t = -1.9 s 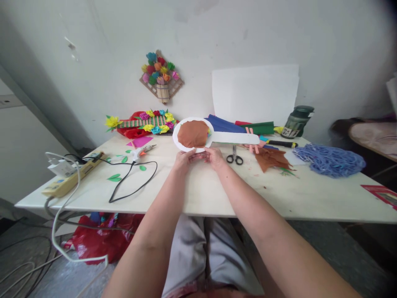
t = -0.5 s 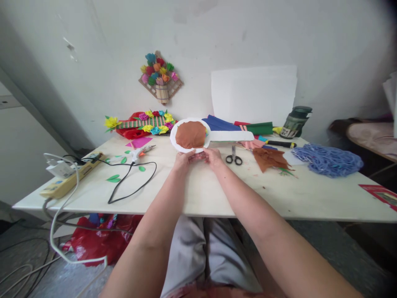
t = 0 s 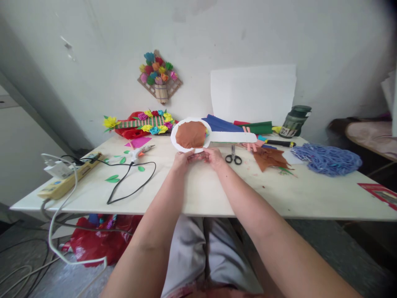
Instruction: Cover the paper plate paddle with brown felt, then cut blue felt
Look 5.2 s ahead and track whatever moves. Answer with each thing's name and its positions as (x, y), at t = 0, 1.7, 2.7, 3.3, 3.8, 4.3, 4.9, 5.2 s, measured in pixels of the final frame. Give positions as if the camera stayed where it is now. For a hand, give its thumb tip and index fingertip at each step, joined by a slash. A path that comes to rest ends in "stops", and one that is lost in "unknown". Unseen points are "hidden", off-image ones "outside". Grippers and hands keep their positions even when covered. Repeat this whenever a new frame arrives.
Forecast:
white paper plate paddle with brown felt: (191, 135) (199, 134) (202, 136) (190, 129) (186, 130) (182, 127) stops
black-handled scissors: (233, 156) (233, 156) hidden (228, 159) (252, 162) (246, 158) stops
left hand: (196, 151)/(195, 148) (186, 143)/(185, 153) (182, 140)/(185, 144) (181, 143)/(178, 143) (177, 144)/(176, 143) stops
right hand: (202, 148)/(200, 150) (210, 144)/(210, 145) (219, 142)/(219, 144) (229, 150)/(234, 145) (241, 151)/(239, 150) (176, 171)/(175, 163) (205, 153)/(209, 146) (183, 160)/(182, 156)

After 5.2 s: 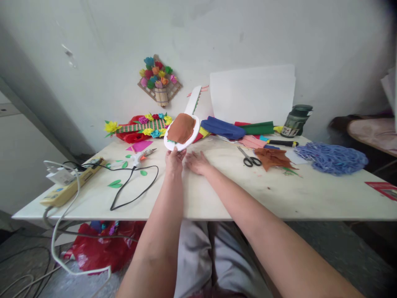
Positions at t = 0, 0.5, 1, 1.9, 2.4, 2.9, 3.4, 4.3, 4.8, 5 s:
white paper plate paddle with brown felt: (182, 130) (180, 131) (183, 134) (181, 137) (183, 137) (182, 139) (184, 138) (193, 138) (201, 140) (202, 142)
left hand: (178, 145)/(175, 147) (176, 147)/(175, 147) (178, 149)/(175, 147) (178, 151)/(175, 149) (181, 150)/(176, 149) (180, 151)/(174, 151) (182, 151)/(175, 151) (190, 150)/(187, 150) (158, 157)/(161, 154) (164, 150)/(164, 151)
right hand: (185, 164)/(184, 159) (224, 151)/(231, 145) (187, 152)/(188, 147) (214, 146)/(218, 142) (208, 143)/(211, 142) (214, 147)/(218, 146) (215, 148)/(218, 147) (208, 144)/(205, 145) (218, 143)/(215, 144) (220, 142)/(216, 145)

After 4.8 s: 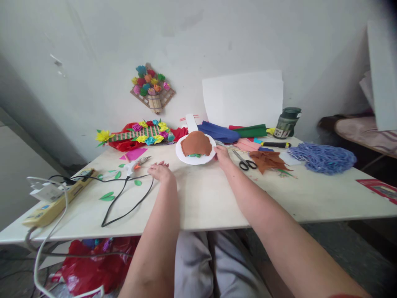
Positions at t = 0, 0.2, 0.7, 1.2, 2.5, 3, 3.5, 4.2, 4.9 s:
white paper plate paddle with brown felt: (196, 146) (197, 148) (193, 149) (193, 153) (183, 134) stops
blue felt sheet: (219, 132) (219, 132) (219, 132) (219, 132) (206, 126) (216, 149) (216, 149) (195, 163) (200, 171)
left hand: (152, 166)/(156, 162) (159, 158)/(159, 159) (178, 158)/(180, 159) (179, 158)/(180, 162) (201, 142)/(205, 147) (192, 145)/(194, 141) (193, 136)/(200, 133) (185, 150)/(185, 156) (190, 151)/(190, 153)
right hand: (213, 148)/(210, 149) (215, 147)/(211, 150) (215, 146)/(211, 147) (223, 143)/(221, 141) (220, 118)/(214, 117) (198, 149)/(193, 152) (217, 128)/(211, 138) (203, 144)/(203, 151) unknown

